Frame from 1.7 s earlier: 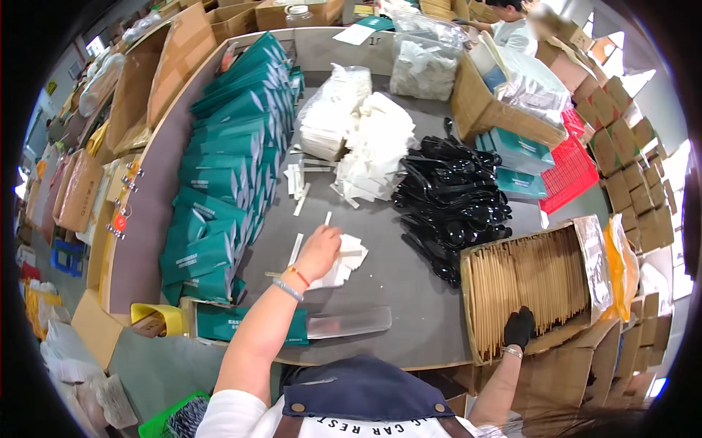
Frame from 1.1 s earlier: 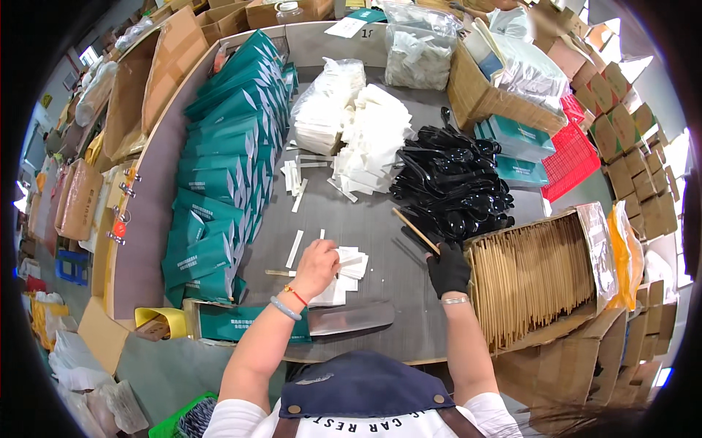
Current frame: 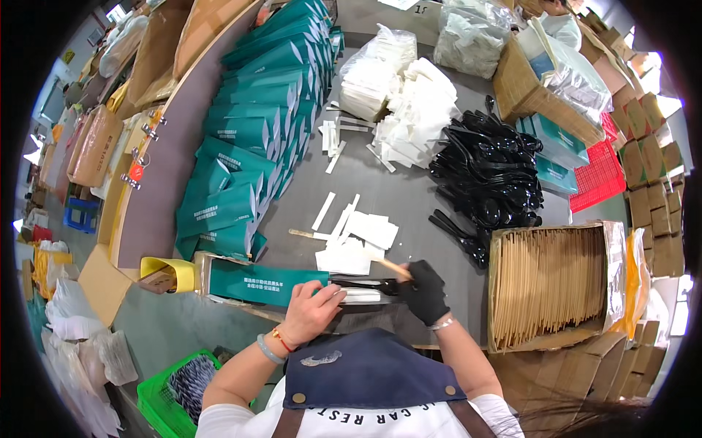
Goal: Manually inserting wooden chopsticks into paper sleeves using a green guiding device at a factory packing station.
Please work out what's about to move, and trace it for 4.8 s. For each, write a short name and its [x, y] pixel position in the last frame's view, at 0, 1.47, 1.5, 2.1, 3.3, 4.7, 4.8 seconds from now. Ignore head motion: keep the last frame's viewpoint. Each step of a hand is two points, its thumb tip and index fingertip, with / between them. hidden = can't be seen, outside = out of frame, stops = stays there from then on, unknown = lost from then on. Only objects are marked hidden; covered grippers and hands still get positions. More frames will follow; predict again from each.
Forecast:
metal guide scoop: [371, 297] [386, 271] [384, 271] [343, 291] [371, 291] stops
green paper sleeve: [267, 285] [212, 215] stops
pair of wooden chopsticks: hidden hidden hidden hidden [537, 282] [370, 292] [369, 292]
white napkin and wrapped toothpick: hidden hidden hidden hidden [369, 224] [359, 292] [355, 292]
left hand: [337, 309]/[344, 298] [272, 240]/[281, 222] [271, 238]/[274, 218] [330, 288]/[306, 253] [361, 229]/[359, 226] [326, 310]/[327, 280] [326, 309]/[328, 276]
right hand: [399, 280]/[400, 272] [403, 296]/[418, 267] [403, 297]/[417, 268] [353, 310]/[362, 279] [531, 297]/[528, 295] [407, 298]/[402, 284] [404, 300]/[398, 288]

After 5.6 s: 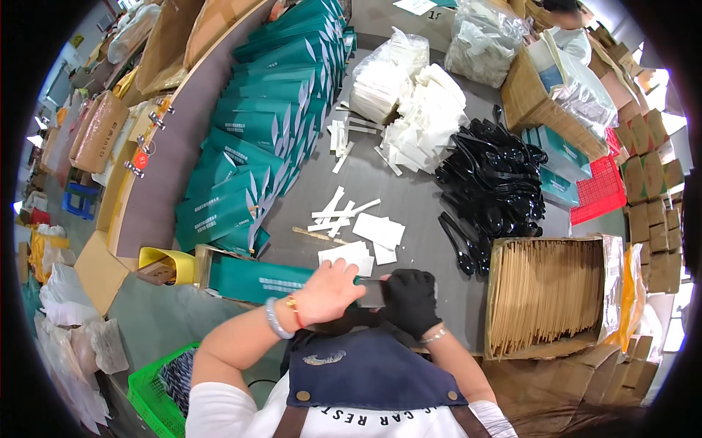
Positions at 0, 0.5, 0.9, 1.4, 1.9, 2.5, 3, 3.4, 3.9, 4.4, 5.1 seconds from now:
metal guide scoop: [374, 293] [380, 287] [351, 292] [377, 293] [377, 293] [377, 293] [377, 293] [377, 293] [377, 293] [377, 293] [385, 272]
green paper sleeve: [287, 285] [219, 203] stops
green paper sleeve: hidden [267, 276] [268, 278] [274, 280] [274, 280] [274, 280] [274, 280] [274, 280] [268, 281] [288, 284] [247, 245]
pair of wooden chopsticks: hidden hidden hidden hidden hidden [528, 282] [449, 231] [388, 267] [393, 285] [367, 297] hidden
white napkin and wrapped toothpick: hidden hidden hidden hidden [382, 228] [386, 229] [385, 229] [369, 294] [356, 294] hidden hidden
black plastic spoon: hidden hidden hidden hidden hidden [459, 249] [453, 245] [391, 279] [365, 288] [362, 289] hidden
left hand: [338, 300]/[352, 290] [332, 291]/[309, 254] [332, 292]/[309, 255] [332, 214]/[332, 214] [363, 237]/[367, 219] [363, 239]/[364, 224] [368, 241]/[364, 232] [349, 302]/[350, 287] [330, 310]/[336, 286] [347, 312]/[359, 281] [308, 271]/[321, 258]
right hand: [380, 309]/[388, 278] [398, 310]/[410, 282] [357, 312]/[365, 284] [526, 305]/[536, 304] [528, 310]/[531, 311] [518, 290]/[516, 290] [457, 259]/[465, 256] [403, 284]/[407, 279] [418, 298]/[415, 285] [388, 303]/[384, 295] [398, 301]/[412, 270]

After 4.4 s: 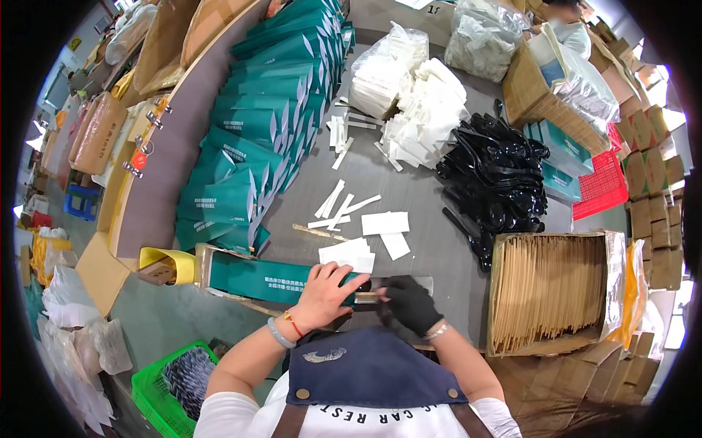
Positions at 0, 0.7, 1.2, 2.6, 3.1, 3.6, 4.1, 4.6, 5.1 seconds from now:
metal guide scoop: [377, 287] [385, 269] [377, 289] [375, 288] [375, 288] [375, 288] [375, 288] [371, 291] [386, 272]
green paper sleeve: [287, 284] [245, 245] [207, 220] [207, 220] [207, 220] [207, 220] [207, 220] [207, 220] hidden
green paper sleeve: hidden [293, 288] [266, 278] [267, 281] [267, 281] [266, 280] [287, 283] [286, 283] [215, 220]
pair of wooden chopsticks: hidden hidden hidden [490, 236] [436, 222] [371, 278] [371, 292] hidden hidden
white napkin and wrapped toothpick: [385, 223] [385, 223] [385, 223] [383, 226] [366, 289] [361, 293] hidden hidden hidden
black plastic spoon: hidden hidden hidden hidden [453, 229] [369, 285] [361, 282] hidden hidden
left hand: [348, 310]/[359, 278] [308, 269]/[321, 256] [332, 289]/[306, 250] [374, 240]/[368, 231] [344, 312]/[351, 298] [331, 312]/[336, 282] [349, 307]/[354, 273] [339, 302]/[356, 288] [299, 256]/[294, 229]
right hand: [389, 300]/[385, 291] [399, 298]/[413, 267] [396, 310]/[405, 280] [501, 273]/[504, 266] [456, 243]/[457, 230] [397, 295]/[392, 278] [390, 298]/[388, 284] [375, 306]/[381, 277] [409, 298]/[424, 269]

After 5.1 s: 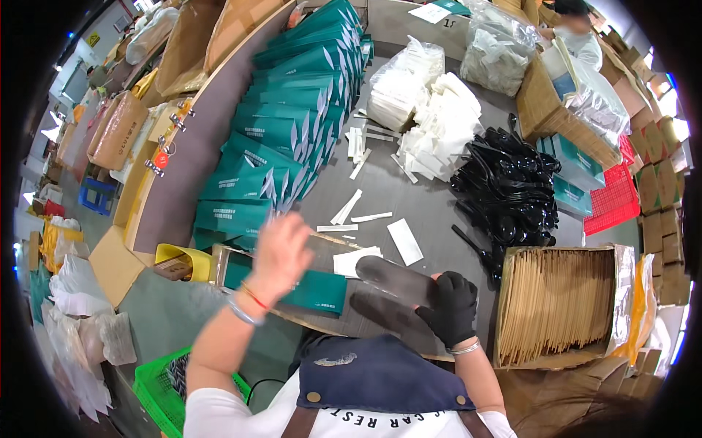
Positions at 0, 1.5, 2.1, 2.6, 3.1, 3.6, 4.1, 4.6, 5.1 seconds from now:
metal guide scoop: [397, 280] [388, 298] [388, 298] [388, 298] [388, 298] [382, 297] [396, 278] [369, 296] [384, 299]
green paper sleeve: [296, 287] [296, 287] [296, 287] [296, 287] [296, 283] [302, 285] [232, 204] stops
green paper sleeve: hidden hidden hidden hidden hidden hidden [291, 286] [279, 280] [284, 282]
pair of wooden chopsticks: hidden hidden [461, 221] [361, 289] [372, 301] hidden hidden hidden hidden
white napkin and wrapped toothpick: [405, 242] [414, 245] [396, 299] [375, 301] hidden hidden hidden hidden hidden
black plastic spoon: [472, 245] [472, 245] [469, 243] [376, 295] [371, 290] hidden hidden hidden hidden
left hand: [314, 260]/[310, 234] [399, 239]/[404, 230] [376, 298]/[379, 290] [350, 319]/[360, 302] [351, 313]/[356, 279] [355, 306]/[376, 286] [294, 239]/[297, 215] [345, 295]/[320, 255] [330, 233]/[327, 230]
right hand: [418, 307]/[434, 279] [545, 323]/[547, 323] [472, 252]/[479, 245] [395, 299]/[396, 291] [392, 306]/[384, 293] [378, 311]/[388, 287] [415, 306]/[432, 277] [381, 320]/[389, 292] [513, 300]/[522, 292]

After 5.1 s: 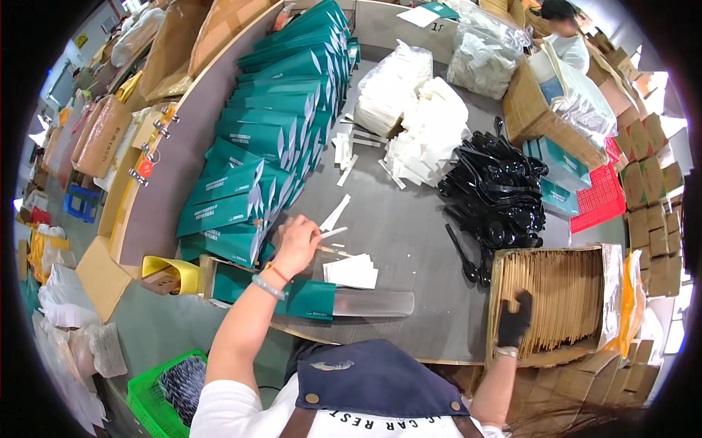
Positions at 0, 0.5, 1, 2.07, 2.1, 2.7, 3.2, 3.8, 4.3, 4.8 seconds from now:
pale wooden chopstick: hidden hidden hidden [405, 263] [411, 263] [420, 295] [426, 326] [436, 338] [365, 302] [421, 294]
brown wooden chopstick: hidden hidden hidden [416, 289] [421, 290] [428, 333] [454, 365] hidden hidden hidden
white napkin and wrapped toothpick: hidden [371, 251] [374, 248] [373, 304] [373, 304] [359, 304] stops
black plastic spoon: [462, 254] [462, 254] [462, 254] [387, 300] [388, 301] hidden hidden [382, 298] stops
left hand: [319, 240]/[316, 237] [358, 255]/[358, 242] [355, 254]/[355, 246] [354, 326]/[367, 304] [352, 326]/[364, 304] [416, 311]/[422, 304] [424, 316]/[427, 319] [434, 335]/[436, 334] [366, 310]/[371, 303] [334, 316]/[335, 289]
right hand: [503, 301]/[513, 293] [529, 317]/[534, 313] [544, 314]/[546, 311] [418, 301]/[404, 288] [423, 303]/[406, 290] [430, 337]/[413, 319] [457, 372]/[445, 363] [463, 390]/[471, 382] [515, 312]/[522, 309] [460, 311]/[459, 300]

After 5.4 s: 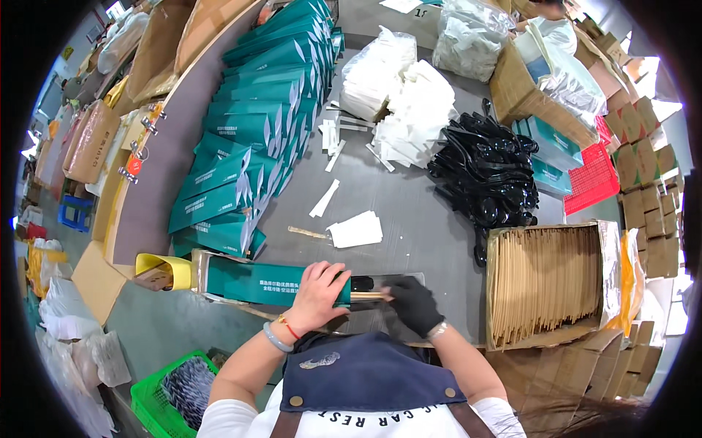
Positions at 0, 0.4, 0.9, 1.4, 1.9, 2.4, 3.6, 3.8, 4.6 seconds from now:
metal guide scoop: [378, 287] [381, 292] [398, 264] [375, 291] [347, 290] [375, 292] stops
green paper sleeve: [285, 285] [295, 286] [190, 197] [207, 205] stops
pair of wooden chopsticks: hidden hidden hidden hidden hidden hidden [444, 204] [443, 208] [429, 222]
white napkin and wrapped toothpick: hidden hidden hidden hidden hidden hidden [371, 259] [365, 293] [364, 291]
left hand: [345, 310]/[350, 276] [351, 303]/[370, 283] [236, 188]/[243, 173] [331, 291]/[303, 254] [332, 282]/[311, 248] [323, 216]/[318, 215] [356, 271]/[351, 257] [351, 294]/[354, 283] [346, 302]/[349, 297]
right hand: [389, 301]/[385, 290] [373, 305]/[384, 279] [417, 292]/[434, 264] [398, 313]/[403, 282] [347, 309]/[354, 276] [529, 299]/[537, 298] [474, 221]/[477, 216] [470, 226]/[477, 223] [439, 250]/[446, 247]

